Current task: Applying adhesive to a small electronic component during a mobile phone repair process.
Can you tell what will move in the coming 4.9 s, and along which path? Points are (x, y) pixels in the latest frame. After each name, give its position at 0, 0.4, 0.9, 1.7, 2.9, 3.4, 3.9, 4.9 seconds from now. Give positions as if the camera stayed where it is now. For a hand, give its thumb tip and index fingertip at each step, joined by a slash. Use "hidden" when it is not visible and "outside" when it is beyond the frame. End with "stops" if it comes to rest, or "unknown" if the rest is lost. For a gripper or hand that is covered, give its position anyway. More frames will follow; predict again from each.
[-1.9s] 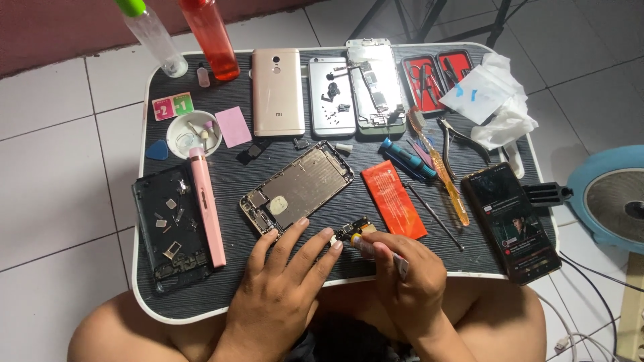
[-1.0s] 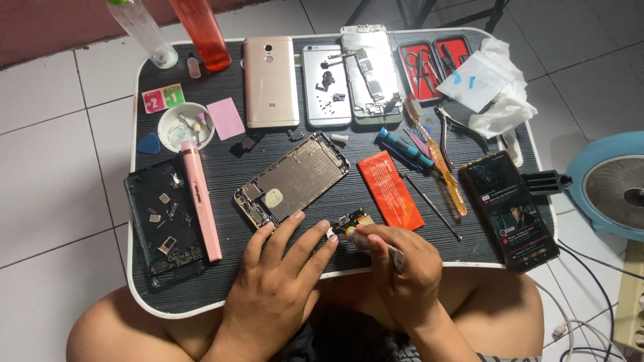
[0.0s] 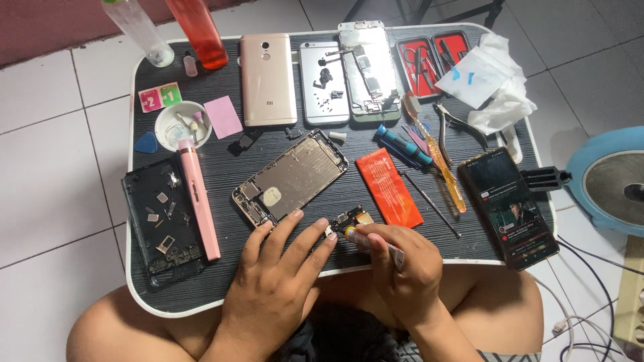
left hand: (318, 279)/(331, 235) (316, 281)/(332, 234) (317, 282)/(333, 233) (318, 283)/(334, 235) (321, 282)/(333, 235) (321, 285)/(334, 238) (327, 254)/(323, 233) (323, 242)/(336, 216)

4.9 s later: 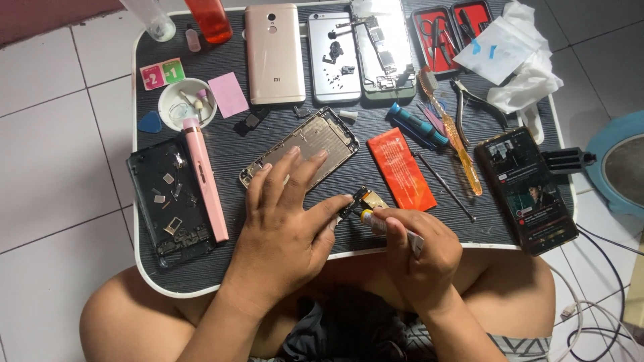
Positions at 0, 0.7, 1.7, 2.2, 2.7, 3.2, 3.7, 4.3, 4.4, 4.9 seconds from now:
adhesive tube with yellow collar: (393, 229) (394, 230) (397, 226) (398, 225) (399, 223) (412, 206) (405, 207) (403, 204) stops
right hand: (386, 219)/(382, 214) (387, 218)/(382, 215) (390, 214)/(385, 210) (391, 213)/(386, 210) (392, 210)/(387, 208) (410, 193)/(397, 194) (399, 193)/(387, 197) (397, 191)/(386, 195) stops

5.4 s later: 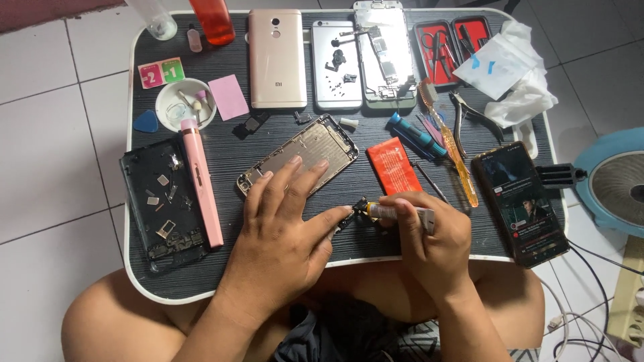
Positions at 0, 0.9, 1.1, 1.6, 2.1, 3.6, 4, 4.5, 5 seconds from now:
right hand: (396, 202)/(385, 203) (399, 201)/(388, 207) (397, 201)/(387, 203) (395, 205)/(389, 203) (392, 208)/(388, 204) (395, 205)/(390, 202) (402, 202)/(395, 200) stops

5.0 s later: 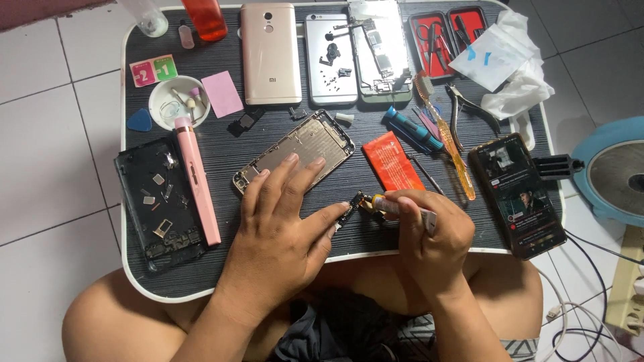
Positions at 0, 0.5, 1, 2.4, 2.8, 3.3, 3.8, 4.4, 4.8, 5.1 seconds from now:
left hand: (330, 231)/(342, 203) (331, 233)/(343, 205) (332, 232)/(342, 204) (332, 231)/(344, 205) (333, 231)/(342, 205) (332, 231)/(342, 205) (333, 231)/(343, 205) (334, 231)/(343, 205) (341, 234)/(342, 207) (359, 245)/(342, 211)
right hand: (400, 198)/(395, 199) (392, 200)/(388, 198) (390, 204)/(387, 203) (395, 202)/(390, 200) (398, 200)/(393, 199) (396, 201)/(391, 199) (390, 205)/(386, 202) (392, 202)/(388, 198) (412, 202)/(400, 199) (398, 216)/(401, 200)

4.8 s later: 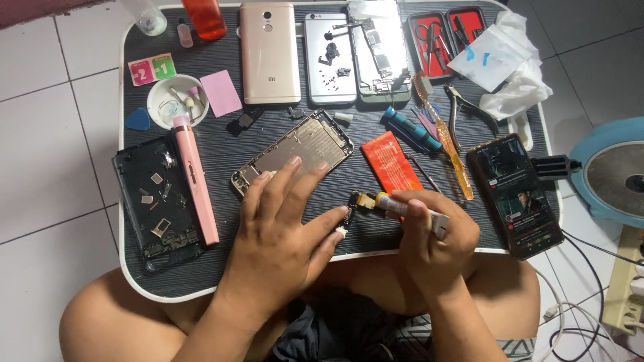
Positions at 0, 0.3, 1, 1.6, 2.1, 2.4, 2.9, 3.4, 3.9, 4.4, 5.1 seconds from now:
adhesive tube with yellow collar: (411, 212) (410, 218) (400, 217) stops
left hand: (340, 232)/(341, 205) (358, 244)/(341, 210) (353, 244)/(342, 191) (353, 240)/(342, 195) (354, 240)/(342, 197) (353, 239)/(342, 196) stops
right hand: (412, 201)/(399, 198) (397, 215)/(400, 199) (397, 212)/(390, 202) (390, 210)/(389, 201) (385, 209)/(384, 200) stops

